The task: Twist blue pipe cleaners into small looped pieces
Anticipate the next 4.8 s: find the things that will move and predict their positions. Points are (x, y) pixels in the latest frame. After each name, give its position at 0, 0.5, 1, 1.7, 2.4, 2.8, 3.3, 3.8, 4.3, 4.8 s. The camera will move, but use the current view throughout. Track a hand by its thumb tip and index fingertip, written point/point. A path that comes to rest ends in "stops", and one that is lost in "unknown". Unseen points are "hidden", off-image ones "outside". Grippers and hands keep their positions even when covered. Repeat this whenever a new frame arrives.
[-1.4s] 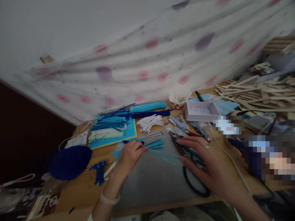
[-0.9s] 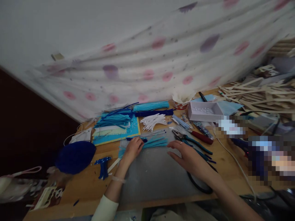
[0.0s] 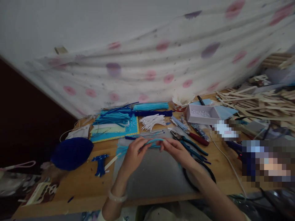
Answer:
light blue pipe cleaner: (151, 141) (175, 144) (184, 147) (187, 151) (185, 154) (183, 151) (183, 152) (183, 163) (184, 169) (183, 170)
left hand: (150, 145)/(153, 142) (167, 169)/(169, 170) (177, 176)/(174, 174) (183, 177)/(176, 172) (182, 179)/(179, 178) (179, 177)/(181, 180) (183, 178)/(181, 180) (178, 187)/(169, 184) (176, 193)/(169, 189) (180, 194)/(175, 192)
right hand: (162, 141)/(160, 151) (186, 138)/(179, 137) (195, 141)/(186, 135) (196, 145)/(183, 140) (190, 143)/(179, 142) (188, 142)/(177, 142) (187, 143)/(176, 144) (196, 141)/(191, 150) (196, 151)/(189, 151) (192, 153)/(189, 148)

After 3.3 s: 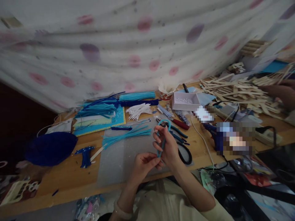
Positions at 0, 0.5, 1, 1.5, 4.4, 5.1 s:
light blue pipe cleaner: (163, 135) (162, 145) (162, 150) (162, 151) hidden hidden
left hand: (161, 158)/(161, 160) (156, 166)/(150, 165) (155, 171)/(150, 169) (159, 171)/(155, 171) unknown
right hand: (165, 126)/(156, 128) (174, 123)/(169, 132) (172, 133)/(166, 134) (168, 134)/(167, 131) (198, 112)/(200, 109) (196, 112)/(201, 108)

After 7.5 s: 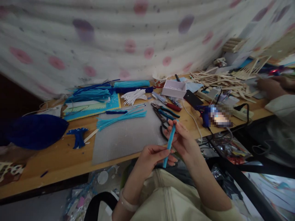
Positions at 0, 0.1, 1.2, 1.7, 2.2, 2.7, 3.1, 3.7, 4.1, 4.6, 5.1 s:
light blue pipe cleaner: (170, 144) (169, 145) (176, 140) (175, 140) (174, 139) (176, 140) (176, 141) (176, 142) (179, 144) (181, 142) (175, 144)
left hand: (172, 151)/(174, 152) (173, 152)/(174, 152) (176, 159)/(177, 152) (176, 161)/(177, 151) (175, 158)/(175, 151) (177, 159)/(177, 154) (176, 159)/(176, 156) (175, 159)/(175, 155) (175, 162)/(177, 158) (176, 159)/(178, 154) (170, 145)/(174, 142)
right hand: (175, 123)/(174, 122) (175, 123)/(173, 122) (182, 124)/(183, 124) (182, 126)/(182, 124) (180, 126)/(179, 125) (180, 134)/(173, 129) (179, 135)/(177, 134) (181, 134)/(182, 132) (189, 129)/(188, 131) (189, 128)/(190, 128) (182, 129)/(183, 129)

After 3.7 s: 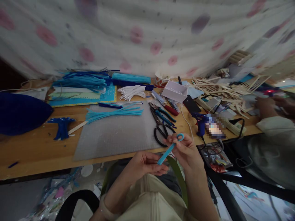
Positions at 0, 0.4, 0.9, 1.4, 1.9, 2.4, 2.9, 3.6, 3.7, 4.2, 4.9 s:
light blue pipe cleaner: (170, 149) (173, 152) (175, 150) (168, 151) (168, 144) (171, 149) (166, 146) (161, 148) (161, 148) (164, 148) (176, 148)
left hand: (166, 168)/(166, 162) (166, 171)/(168, 166) (167, 168)/(170, 162) (163, 152)/(168, 148) (167, 146)/(169, 145) (169, 151)/(172, 151) (166, 150)/(173, 144) (167, 150)/(170, 141) (168, 151)/(171, 146) (172, 152)/(172, 141) (167, 152)/(174, 145)
right hand: (177, 143)/(178, 140) (187, 138)/(185, 140) (187, 137)/(187, 137) (179, 136)/(179, 137) (170, 143)/(170, 141) (175, 148)/(173, 146) (175, 144)/(165, 142) (185, 151)/(161, 146) (185, 151)/(160, 148) (188, 148)/(170, 143) (191, 140)/(187, 142)

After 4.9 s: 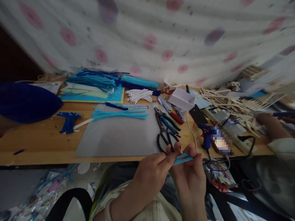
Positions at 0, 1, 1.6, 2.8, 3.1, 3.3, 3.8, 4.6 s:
light blue pipe cleaner: (181, 160) (181, 155) (174, 154) (171, 169) (173, 168) (173, 166) (174, 153) (184, 152)
left hand: (171, 162)/(178, 155) (165, 168)/(162, 157) (156, 165)/(157, 157) (152, 187)/(155, 182) (157, 188)/(155, 182) (157, 182)/(153, 168) (150, 158)/(153, 146) (159, 156)/(152, 145)
right hand: (198, 153)/(194, 155) (209, 146)/(210, 146) (199, 144)/(199, 143) (189, 151)/(195, 166) (191, 149)/(193, 161) (197, 153)/(192, 159) (201, 150)/(195, 151) (183, 154)/(183, 148)

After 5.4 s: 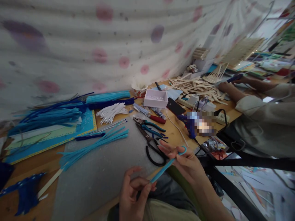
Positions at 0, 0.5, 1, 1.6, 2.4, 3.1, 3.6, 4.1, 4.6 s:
light blue pipe cleaner: (167, 166) (165, 170) (169, 175) (174, 191) (180, 190) (177, 187) (172, 186) (160, 184) (161, 183)
left hand: (149, 180)/(138, 169) (148, 183)/(136, 172) (151, 199)/(133, 186) (166, 203)/(148, 176) (167, 199)/(148, 167) (153, 192)/(136, 163) (168, 206)/(160, 186) (161, 192)/(158, 175) (161, 186)/(165, 183)
right hand: (178, 157)/(179, 150) (178, 158)/(178, 152) (185, 159)/(190, 150) (197, 175)/(204, 163) (201, 185)/(210, 178) (191, 177)/(206, 171) (189, 178)/(205, 173) (165, 179)/(172, 171) (166, 179)/(160, 172)

